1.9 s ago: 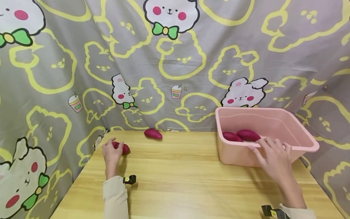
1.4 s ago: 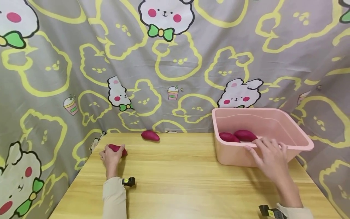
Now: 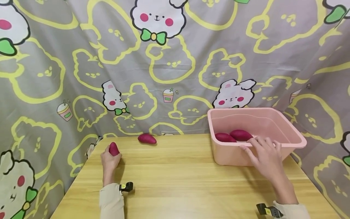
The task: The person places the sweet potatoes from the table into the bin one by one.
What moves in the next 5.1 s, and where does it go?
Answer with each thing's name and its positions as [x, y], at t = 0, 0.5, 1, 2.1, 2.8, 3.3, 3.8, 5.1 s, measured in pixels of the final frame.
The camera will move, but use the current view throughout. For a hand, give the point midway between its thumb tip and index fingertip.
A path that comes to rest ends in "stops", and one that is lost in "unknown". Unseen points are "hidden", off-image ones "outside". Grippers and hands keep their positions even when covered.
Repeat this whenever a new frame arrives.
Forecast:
purple sweet potato: [114, 150] [116, 148] [113, 144] [112, 138] [114, 133] [118, 131] [124, 128] [149, 126]
left hand: [112, 151] [115, 148] [112, 145] [111, 139] [113, 134] [116, 131] [123, 129] [149, 128]

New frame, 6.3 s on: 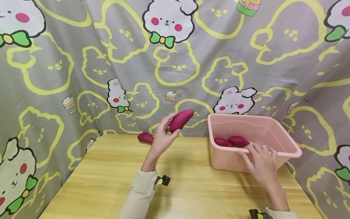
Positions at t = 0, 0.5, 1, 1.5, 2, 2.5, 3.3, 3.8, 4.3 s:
purple sweet potato: [181, 120] [198, 123] [212, 125] [218, 129] [222, 133] [221, 138] [246, 146] stops
left hand: [180, 122] [196, 124] [208, 127] [216, 129] [222, 133] [224, 137] [215, 138] [201, 136] [189, 135]

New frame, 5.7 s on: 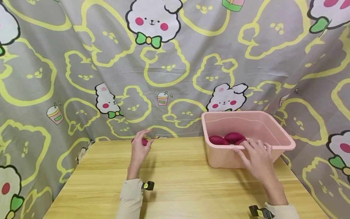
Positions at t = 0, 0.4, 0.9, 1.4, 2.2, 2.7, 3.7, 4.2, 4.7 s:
left hand: [151, 137] [144, 139] [142, 142] [141, 143] [143, 145] [144, 147] [141, 145] [141, 143] [140, 139]

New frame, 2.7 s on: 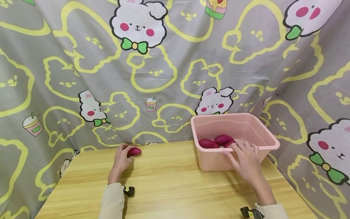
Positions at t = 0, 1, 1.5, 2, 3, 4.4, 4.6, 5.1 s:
purple sweet potato: [132, 151] [131, 152] [131, 149] [130, 146] [128, 143] [131, 140] [132, 139] [136, 138]
left hand: [133, 154] [130, 153] [130, 150] [129, 146] [128, 143] [131, 139] [133, 138] [138, 136]

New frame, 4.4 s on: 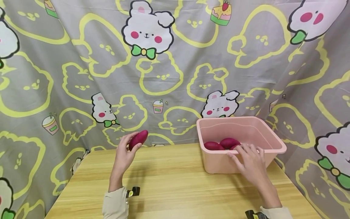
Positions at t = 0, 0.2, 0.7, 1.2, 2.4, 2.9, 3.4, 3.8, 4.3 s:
purple sweet potato: [138, 140] [139, 139] [143, 138] [147, 137] [162, 133] [170, 131] [179, 130] [187, 129] [194, 127]
left hand: [139, 139] [140, 138] [145, 136] [147, 136] [161, 133] [170, 131] [177, 131] [185, 130] [192, 129]

